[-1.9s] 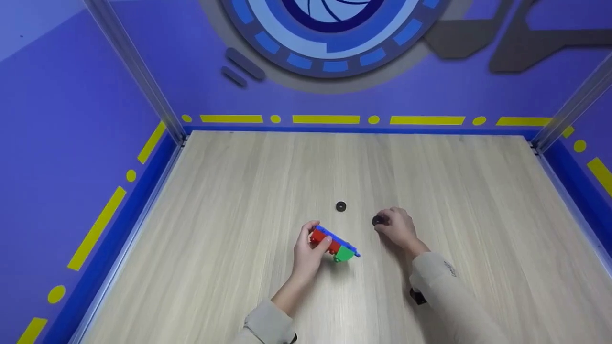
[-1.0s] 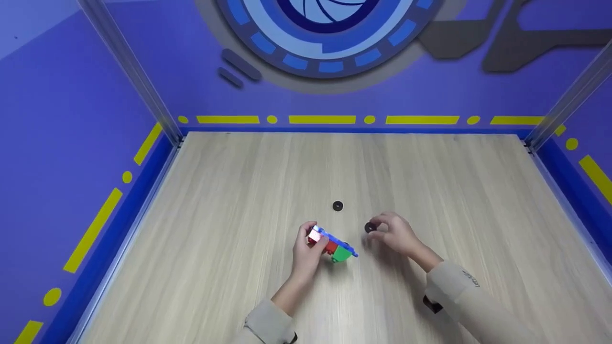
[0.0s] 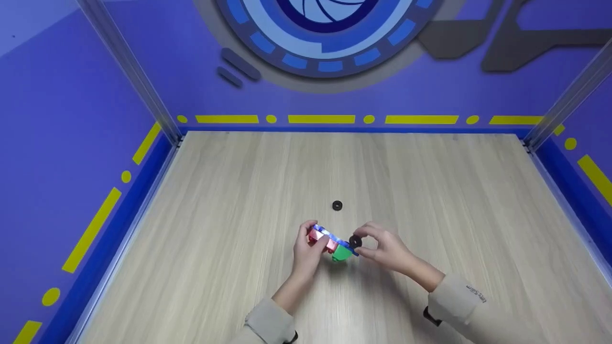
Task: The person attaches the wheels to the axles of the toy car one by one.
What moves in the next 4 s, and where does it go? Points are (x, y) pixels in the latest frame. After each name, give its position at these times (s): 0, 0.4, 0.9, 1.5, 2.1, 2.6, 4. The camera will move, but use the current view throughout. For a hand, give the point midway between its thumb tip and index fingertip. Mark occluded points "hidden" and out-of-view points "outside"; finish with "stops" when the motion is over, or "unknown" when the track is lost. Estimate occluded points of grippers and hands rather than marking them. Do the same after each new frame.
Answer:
black toy wheel: (355, 242) (351, 245) (350, 246) (347, 248) (346, 250) stops
right hand: (357, 247) (353, 250) (352, 252) (349, 255) (348, 257) (348, 257) (342, 259)

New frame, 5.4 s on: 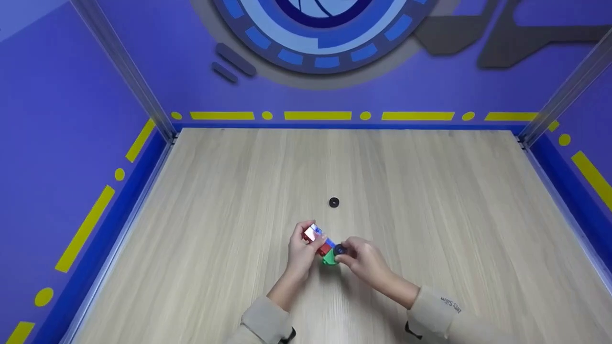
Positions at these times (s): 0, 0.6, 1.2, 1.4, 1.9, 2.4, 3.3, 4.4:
red, green and blue toy car: (323, 244) (323, 240) (326, 240) (327, 239) (327, 242) (317, 240) (310, 239) (311, 239)
black toy wheel: (339, 250) (342, 249) (347, 248) (347, 249) (345, 253) (333, 248) (326, 246) (328, 246)
black toy wheel: (334, 202) (334, 202) (334, 202) (334, 202) (334, 202) (334, 202) (333, 202) (345, 216)
left hand: (323, 231) (324, 226) (321, 225) (322, 227) (324, 228) (311, 226) (303, 225) (304, 225)
right hand: (340, 257) (343, 254) (347, 253) (348, 254) (346, 258) (346, 238) (336, 221) (347, 219)

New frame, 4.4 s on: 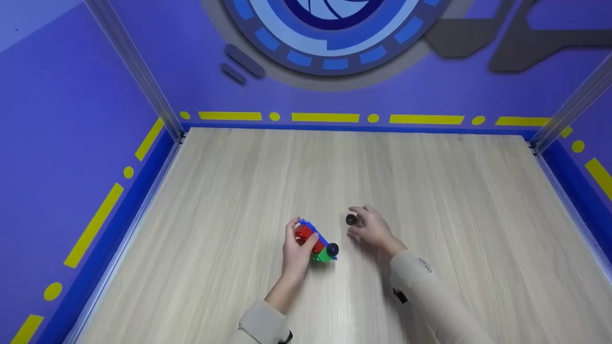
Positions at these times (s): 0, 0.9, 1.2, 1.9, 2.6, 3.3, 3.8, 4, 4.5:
red, green and blue toy car: (317, 241) (316, 240) (317, 240) (321, 241) (326, 244) (327, 244) (327, 244) (330, 246) (336, 251)
black toy wheel: (333, 248) (333, 248) (335, 247) (338, 249) (343, 252) (343, 251) (343, 251) (346, 253) (352, 261)
black toy wheel: (351, 219) (352, 219) (355, 222) (353, 233) (352, 238) (347, 243) (344, 244) (344, 239) (339, 235)
left hand: (310, 227) (310, 227) (311, 227) (314, 228) (321, 229) (319, 227) (321, 228) (323, 229) (333, 234)
right hand: (353, 222) (354, 224) (357, 227) (356, 238) (354, 244) (347, 249) (345, 249) (345, 244) (342, 240)

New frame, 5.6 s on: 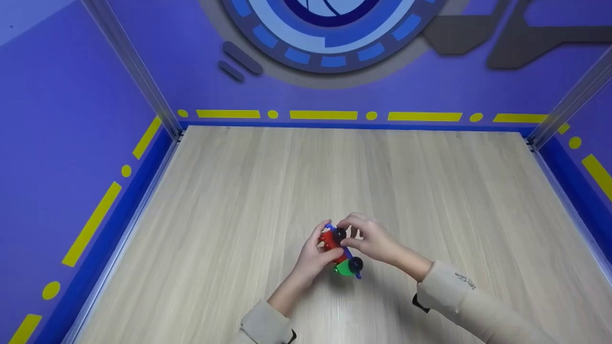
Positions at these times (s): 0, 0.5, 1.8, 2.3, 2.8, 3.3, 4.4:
black toy wheel: (356, 264) (354, 268) (353, 272) (351, 274) (347, 275) stops
left hand: (340, 236) (342, 237) (347, 245) stops

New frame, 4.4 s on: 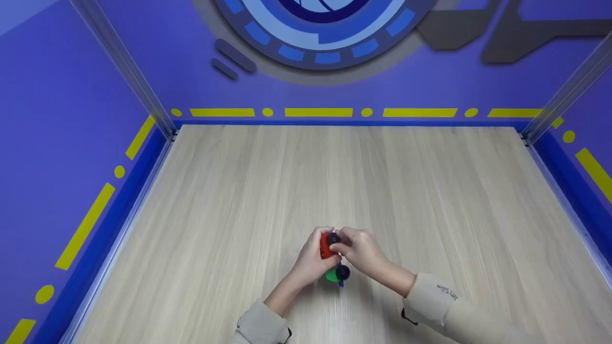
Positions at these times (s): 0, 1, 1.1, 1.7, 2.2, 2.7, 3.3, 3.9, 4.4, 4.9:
red, green and blue toy car: (332, 258) (340, 258) (342, 258) (342, 257) (341, 254) (337, 247) (334, 243) (336, 244) (342, 238) (348, 232)
black toy wheel: (342, 272) (355, 270) (357, 269) (358, 266) (359, 261) (355, 250) (352, 245) (353, 246) (361, 241) hidden
black toy wheel: (334, 239) (339, 238) (340, 238) (341, 238) (339, 235) (332, 228) (327, 225) (329, 225) (333, 221) (336, 218)
left hand: (341, 245) (343, 245) (344, 245) (344, 245) (343, 242) (334, 236) (331, 232) stops
right hand: (337, 248) (341, 243) (342, 244) (348, 243) (351, 243) (355, 244) (350, 253) (348, 256) (356, 249) (363, 240)

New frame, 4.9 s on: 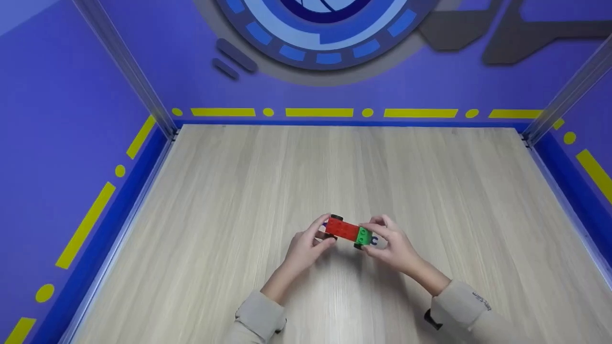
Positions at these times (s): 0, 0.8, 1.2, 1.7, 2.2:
red, green and blue toy car: (349, 232) (357, 212) (359, 203) stops
black toy wheel: (337, 218) (345, 201) stops
left hand: (336, 231) (345, 211) (347, 205) stops
right hand: (364, 240) (373, 217) (375, 205) stops

